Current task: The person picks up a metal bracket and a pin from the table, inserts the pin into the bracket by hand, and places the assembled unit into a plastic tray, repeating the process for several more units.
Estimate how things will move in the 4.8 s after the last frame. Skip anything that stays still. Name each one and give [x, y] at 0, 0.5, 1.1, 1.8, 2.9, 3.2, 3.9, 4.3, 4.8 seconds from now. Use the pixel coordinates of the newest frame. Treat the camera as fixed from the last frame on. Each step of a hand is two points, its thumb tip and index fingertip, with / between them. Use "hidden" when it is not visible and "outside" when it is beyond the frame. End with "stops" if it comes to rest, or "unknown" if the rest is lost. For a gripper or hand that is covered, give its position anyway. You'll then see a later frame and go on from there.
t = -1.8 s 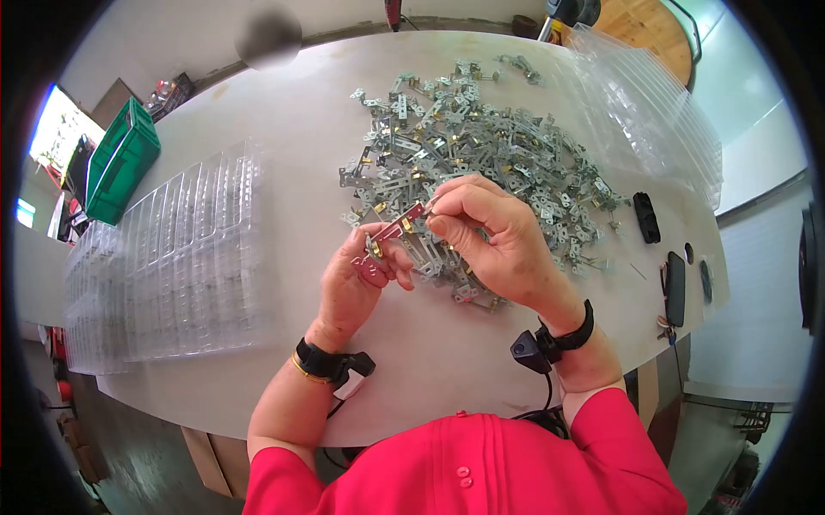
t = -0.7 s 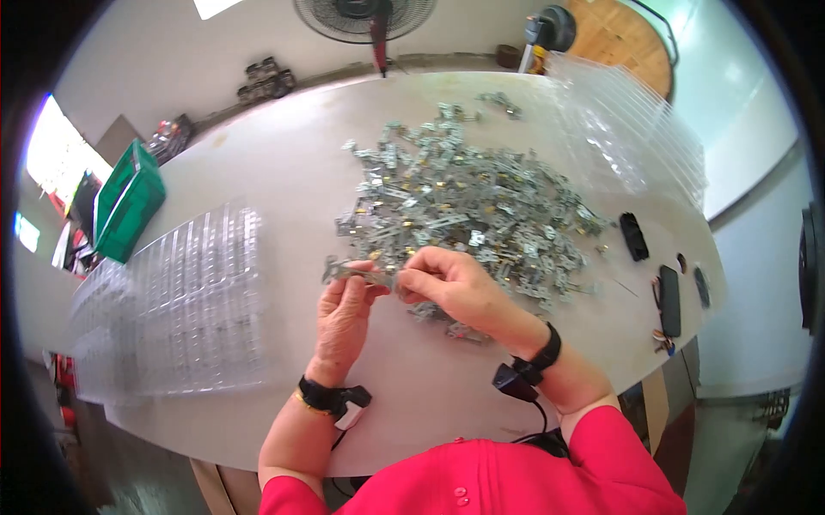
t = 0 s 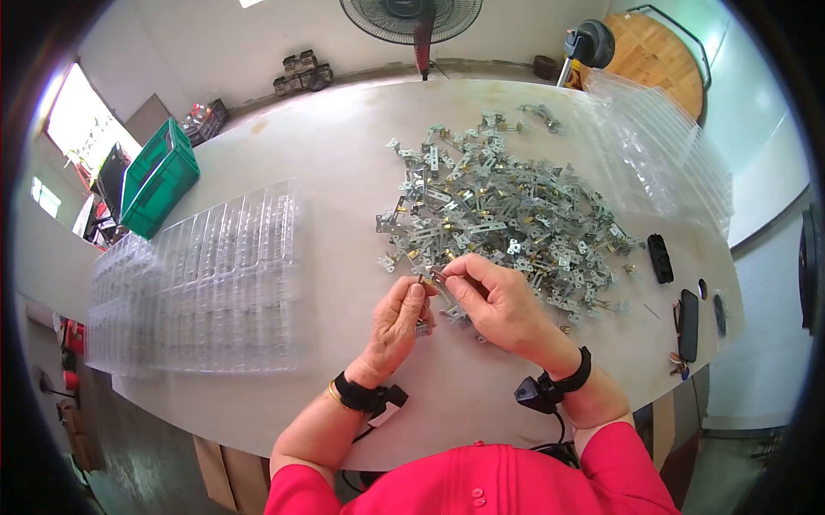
metal bracket: [427, 294] [434, 289] [453, 305] [417, 294] [444, 291] [454, 299] [446, 285] [454, 295] [432, 280]
left hand: [420, 287]/[436, 293] [431, 293]/[431, 287] [450, 312]/[449, 304] [406, 282]/[427, 284] [434, 301]/[437, 293] [445, 311]/[442, 299] [441, 305]/[434, 285] [445, 314]/[460, 306] [437, 299]/[433, 279]
right hand: [454, 280]/[450, 274] [456, 287]/[454, 276] [458, 272]/[456, 263] [458, 278]/[458, 275] [459, 275]/[448, 280] [454, 278]/[449, 281] [459, 270]/[457, 279] [465, 267]/[461, 271] [460, 281]/[465, 277]

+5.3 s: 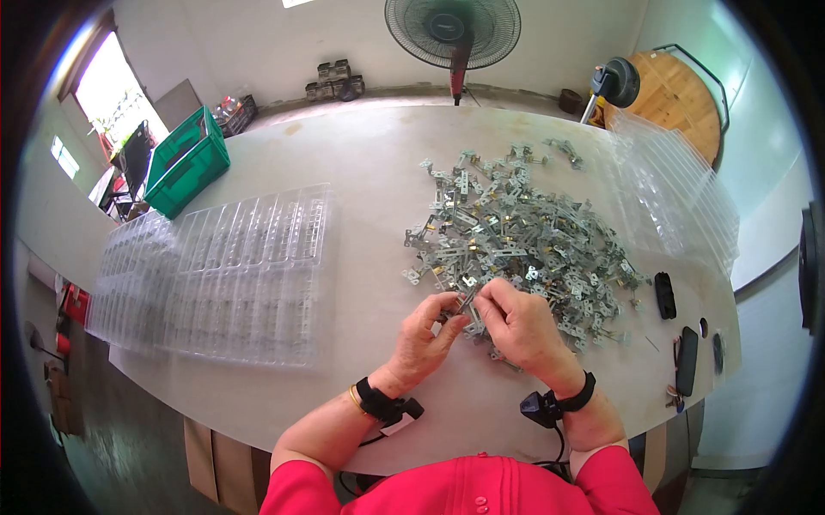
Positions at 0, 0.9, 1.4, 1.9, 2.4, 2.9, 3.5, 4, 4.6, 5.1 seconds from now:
metal bracket: [464, 300] [472, 300] [473, 301] [479, 296] [244, 176] [163, 238] [185, 232] [187, 232] [190, 234] hidden
left hand: [463, 319]/[459, 298] [465, 315]/[473, 301] [472, 315]/[464, 293] [470, 309]/[462, 295] [242, 200]/[240, 198] [162, 247]/[160, 245] [173, 240]/[173, 239] [176, 243]/[175, 240] [182, 247]/[182, 246] [235, 195]/[230, 192]
right hand: [483, 300]/[489, 299] [482, 293]/[477, 298] [484, 291]/[481, 296] [494, 299]/[489, 300] [426, 399]/[427, 395] [413, 407]/[416, 405] [415, 397]/[417, 399] stops

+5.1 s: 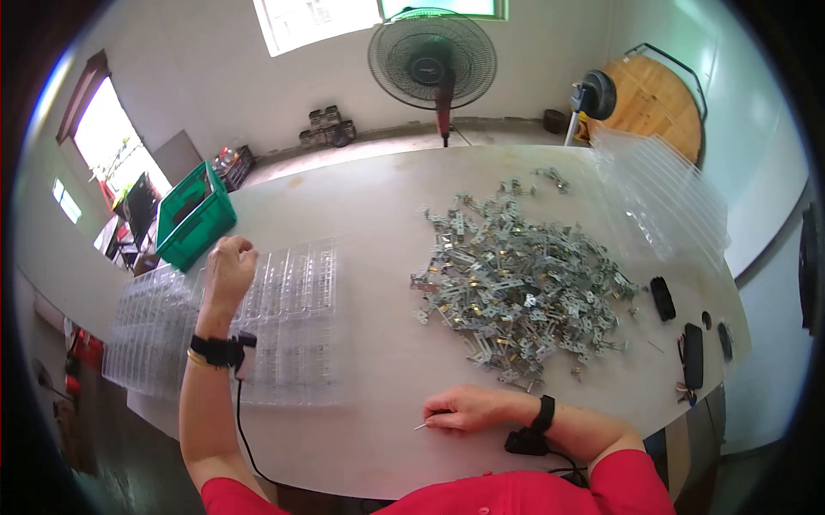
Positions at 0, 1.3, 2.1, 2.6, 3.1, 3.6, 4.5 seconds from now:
thin metal pin: [420, 426] [431, 433] [427, 433] [435, 407] [444, 375] [454, 337] [459, 331]
metal bracket: hidden hidden [532, 281] [468, 327] [443, 343] [444, 336] [449, 327]
left hand: [250, 253]/[245, 250] [510, 291]/[505, 279] [528, 294]/[529, 278] [469, 315]/[482, 314] [435, 323]/[457, 329] [430, 322]/[449, 336] [439, 327]/[455, 342]
right hand: [430, 423]/[435, 425] [441, 431]/[441, 426] [437, 429]/[438, 425] [440, 430]/[440, 426] [442, 430]/[440, 428] [462, 344]/[464, 344] [470, 333]/[471, 329]

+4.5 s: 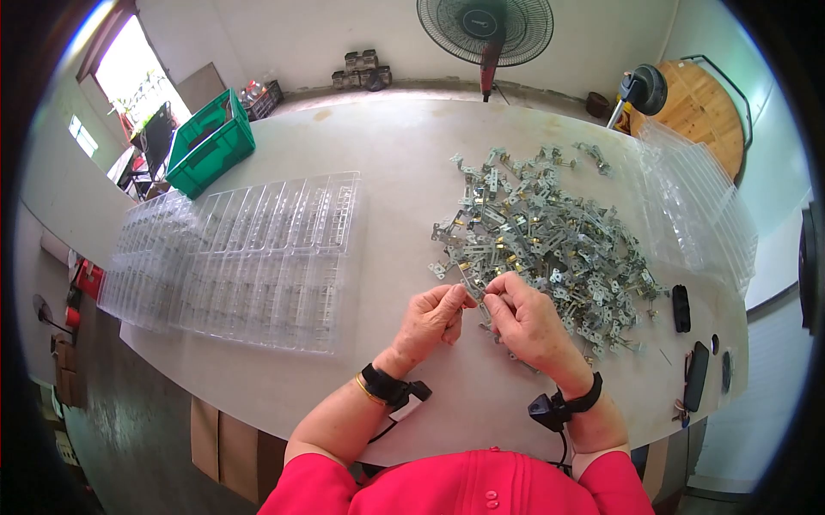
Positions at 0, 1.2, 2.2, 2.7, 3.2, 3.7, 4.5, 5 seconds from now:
metal bracket: [469, 288] [453, 293] [483, 303] [486, 314] [474, 308] [465, 285] [465, 306] [466, 299]
left hand: [459, 286]/[471, 306] [444, 277]/[467, 298] [465, 294]/[477, 313] [479, 310]/[485, 324] [458, 288]/[476, 311] [445, 285]/[469, 267] [457, 294]/[475, 298] [463, 297]/[473, 301]
right hand: [491, 299]/[493, 295] [503, 286]/[504, 286] [503, 300]/[497, 291] [496, 303]/[495, 308] [493, 320]/[492, 313] [512, 276]/[506, 281] [491, 299]/[490, 302] [491, 304]/[493, 298]

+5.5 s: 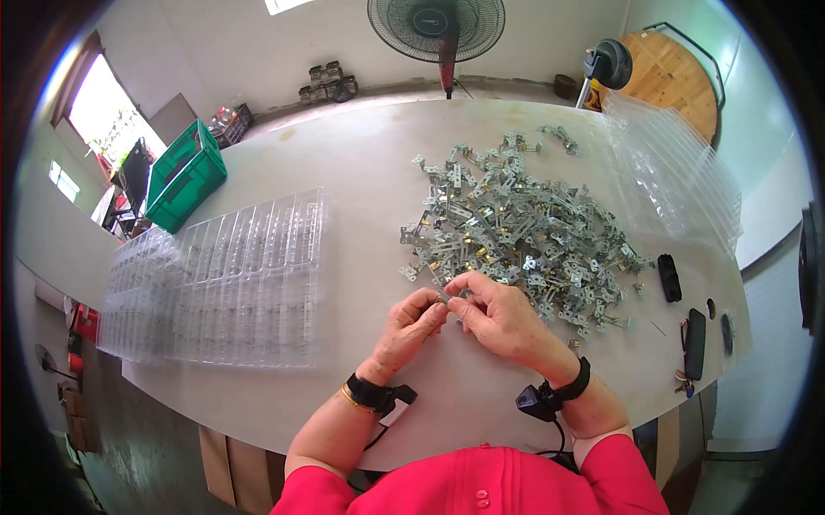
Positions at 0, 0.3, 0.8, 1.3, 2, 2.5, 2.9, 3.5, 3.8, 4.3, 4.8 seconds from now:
metal bracket: [443, 299] [444, 306] [428, 296] [434, 292] [451, 305] [452, 316] [445, 302] [461, 296] [461, 290] [448, 290] [453, 291]
left hand: [443, 305]/[447, 309] [449, 308]/[452, 308] [423, 292]/[436, 302] [424, 293]/[437, 304] [441, 308]/[450, 312] [457, 324]/[456, 316] [451, 309]/[442, 304] [443, 311]/[457, 305] [447, 310]/[456, 300] [444, 306]/[444, 290] [448, 308]/[444, 293]
right hand: [456, 304]/[454, 290] [459, 303]/[459, 298] [468, 284]/[469, 281] [463, 293]/[464, 289] [467, 291]/[463, 295] [461, 299]/[459, 300] [463, 298]/[464, 300] [478, 278]/[479, 281] [483, 268]/[485, 266] [472, 288]/[476, 286] [472, 292]/[477, 290]

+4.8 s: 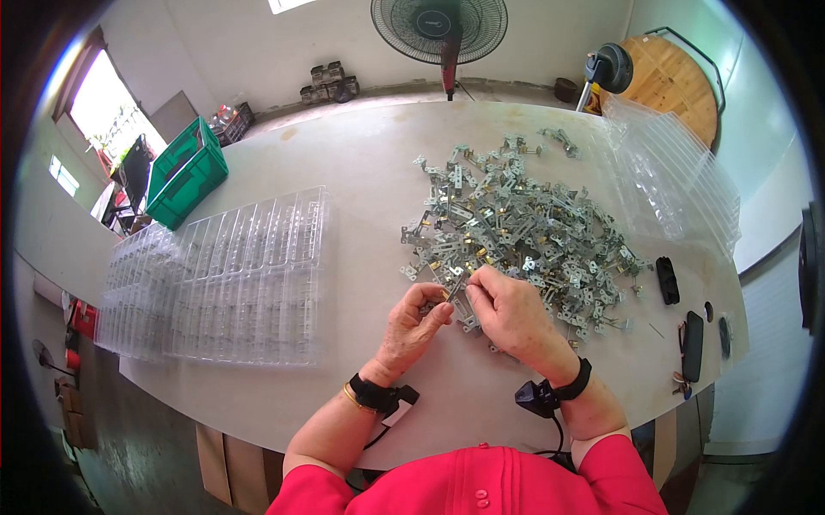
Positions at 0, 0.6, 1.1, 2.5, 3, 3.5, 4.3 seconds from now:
thin metal pin: hidden hidden hidden [454, 340] [427, 388] [424, 380] [425, 379]
metal bracket: [454, 290] [451, 282] [456, 290] [381, 259] [191, 284] [180, 308] [189, 311]
left hand: [449, 307]/[445, 292] [435, 298]/[445, 289] [440, 306]/[458, 306] [375, 272]/[382, 260] [190, 285]/[191, 285] [178, 312]/[178, 313] [188, 316]/[184, 316]
right hand: [472, 291]/[478, 289] [469, 285]/[468, 278] [466, 281]/[462, 279] [464, 321]/[463, 327] [438, 387]/[439, 391] [436, 379]/[438, 384] [437, 378]/[438, 384]

